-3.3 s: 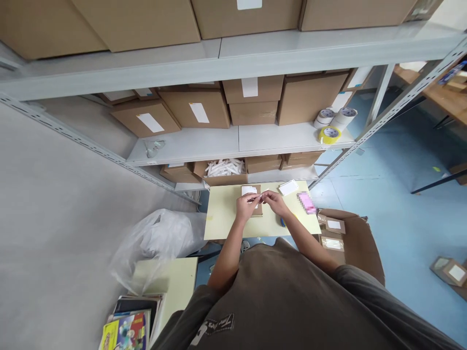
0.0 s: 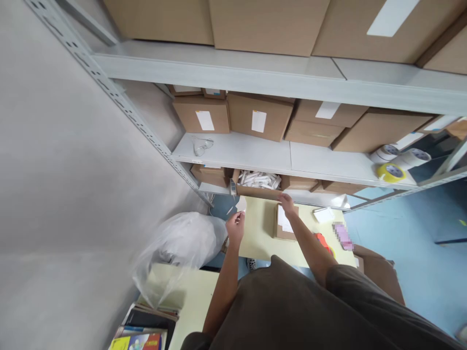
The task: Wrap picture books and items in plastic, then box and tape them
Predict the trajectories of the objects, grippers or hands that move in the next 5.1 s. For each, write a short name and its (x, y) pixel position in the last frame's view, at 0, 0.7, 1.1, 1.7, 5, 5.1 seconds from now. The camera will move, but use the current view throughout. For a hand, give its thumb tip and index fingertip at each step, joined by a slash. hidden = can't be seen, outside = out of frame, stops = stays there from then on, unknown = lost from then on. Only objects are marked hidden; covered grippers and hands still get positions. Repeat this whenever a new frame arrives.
small cardboard box: (286, 222) (286, 222) (286, 222) (286, 222) (370, 260) (366, 260)
white adhesive label: (242, 204) (301, 220) (295, 224) (292, 224) (437, 285) (433, 282)
left hand: (243, 213)/(245, 213) (298, 222)/(294, 224) (290, 227)/(290, 232) (288, 228)/(287, 230) (435, 250)/(430, 240) (426, 245)/(422, 237)

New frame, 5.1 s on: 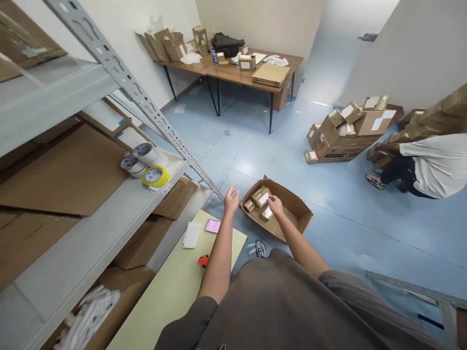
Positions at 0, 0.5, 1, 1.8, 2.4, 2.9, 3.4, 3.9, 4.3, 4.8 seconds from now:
orange and blue tape dispenser: (204, 262) (204, 262) (204, 262) (219, 261) (198, 285) (157, 345) outside outside (127, 317) (120, 295)
left hand: (238, 191)/(234, 185) (189, 229)/(186, 223) (131, 322)/(128, 312) (210, 308)/(208, 298) (169, 330)/(169, 317) outside outside outside outside outside/(75, 340)
right hand: (267, 200)/(266, 197) (212, 218)/(211, 212) (152, 302)/(147, 292) (220, 276)/(220, 267) (206, 296)/(204, 286) outside/(174, 341) outside outside/(151, 345) (136, 325)/(146, 307) (136, 292)/(133, 284)

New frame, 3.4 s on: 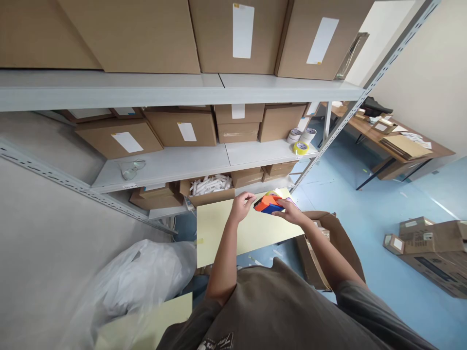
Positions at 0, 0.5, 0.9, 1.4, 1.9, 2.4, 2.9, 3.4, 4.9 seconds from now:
orange and blue tape dispenser: (269, 203) (270, 198) (280, 181) (275, 173) (264, 151) stops
left hand: (256, 196)/(256, 200) (259, 191)/(258, 193) (264, 174)/(263, 177) (261, 171)/(259, 171) (254, 178)/(245, 175) (247, 188)/(246, 184) (245, 219)/(242, 213) (222, 245)/(218, 238) outside
right hand: (271, 213)/(274, 210) (273, 205)/(275, 203) (285, 187)/(286, 186) (282, 178)/(279, 174) (269, 155)/(267, 151) (264, 161)/(261, 156) (257, 192)/(252, 190) (238, 209)/(232, 206) outside

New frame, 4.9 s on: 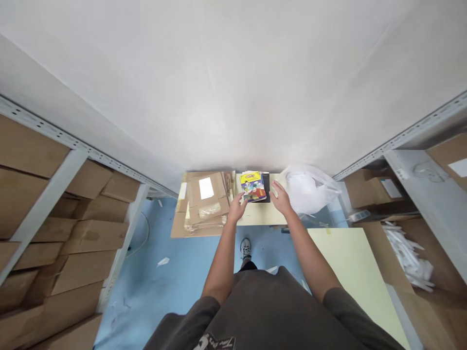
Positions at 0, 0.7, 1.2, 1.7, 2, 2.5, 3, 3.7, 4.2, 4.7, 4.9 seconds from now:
yellow and blue picture book: (252, 186) (251, 186) (247, 187) (247, 185) (247, 184) (265, 168) (345, 211) (452, 316) outside outside outside
left hand: (247, 199)/(246, 192) (249, 197)/(246, 191) (244, 195)/(238, 191) (241, 194)/(236, 190) (241, 193)/(237, 188) (252, 180)/(252, 169) (320, 214)/(320, 196) (404, 286)/(409, 274) (424, 300)/(435, 294) (454, 311)/(461, 302) (451, 307)/(452, 289)
right hand: (270, 192)/(269, 182) (258, 196)/(259, 187) (255, 201)/(253, 193) (252, 191)/(255, 182) (255, 191)/(258, 185) (275, 180)/(279, 173) (350, 231)/(355, 222) (447, 339)/(450, 336) (448, 333)/(457, 336) outside outside

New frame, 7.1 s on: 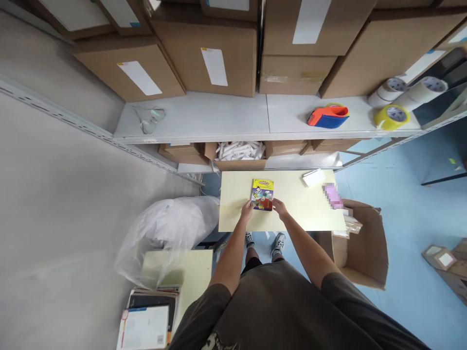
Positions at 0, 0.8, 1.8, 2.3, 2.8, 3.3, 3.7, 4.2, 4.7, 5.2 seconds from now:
orange and blue tape dispenser: (328, 117) (328, 117) (328, 117) (323, 116) (330, 124) (324, 185) (312, 203) (319, 204) (322, 209) (322, 209)
yellow and blue picture book: (262, 194) (229, 186) stops
left hand: (256, 202)/(254, 199) (225, 191)/(221, 187) (308, 176)/(301, 167) (317, 159)/(308, 149) (302, 165)/(296, 157) (297, 180)/(295, 175) (295, 204)/(293, 201) (298, 200)/(292, 196) (247, 229)/(241, 222) (181, 248)/(176, 242)
right hand: (270, 200)/(270, 200) (237, 189)/(238, 184) (334, 176)/(333, 166) (328, 123)/(324, 114) (333, 132)/(332, 123) (326, 194)/(327, 190) (316, 209)/(316, 206) (322, 198)/(320, 190) (285, 197)/(278, 187) (211, 224)/(204, 214)

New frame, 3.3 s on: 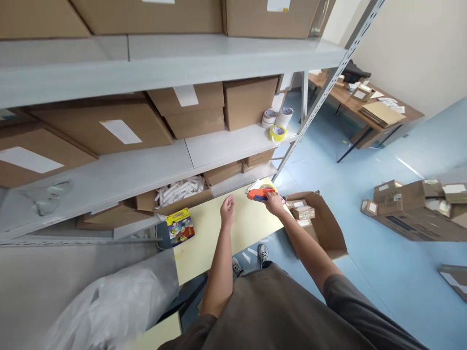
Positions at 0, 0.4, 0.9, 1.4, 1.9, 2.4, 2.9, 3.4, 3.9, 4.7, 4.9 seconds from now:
orange and blue tape dispenser: (261, 193) (265, 211) (267, 210) (271, 213) stops
translucent plastic wrap sheet: hidden hidden hidden hidden hidden hidden hidden outside outside (208, 242) (226, 233)
left hand: (234, 199)/(233, 196) (246, 220)/(244, 217) (242, 215)/(238, 214) (197, 267)/(192, 264) (124, 336)/(119, 332) (107, 347)/(106, 344) unknown
right hand: (264, 201)/(263, 197) (268, 215)/(268, 212) (264, 204)/(262, 199) (226, 219)/(220, 213) (159, 283)/(149, 276) (120, 326)/(112, 320) (129, 313)/(129, 310) outside outside/(121, 326) (232, 227)/(232, 226) (250, 224)/(252, 226)

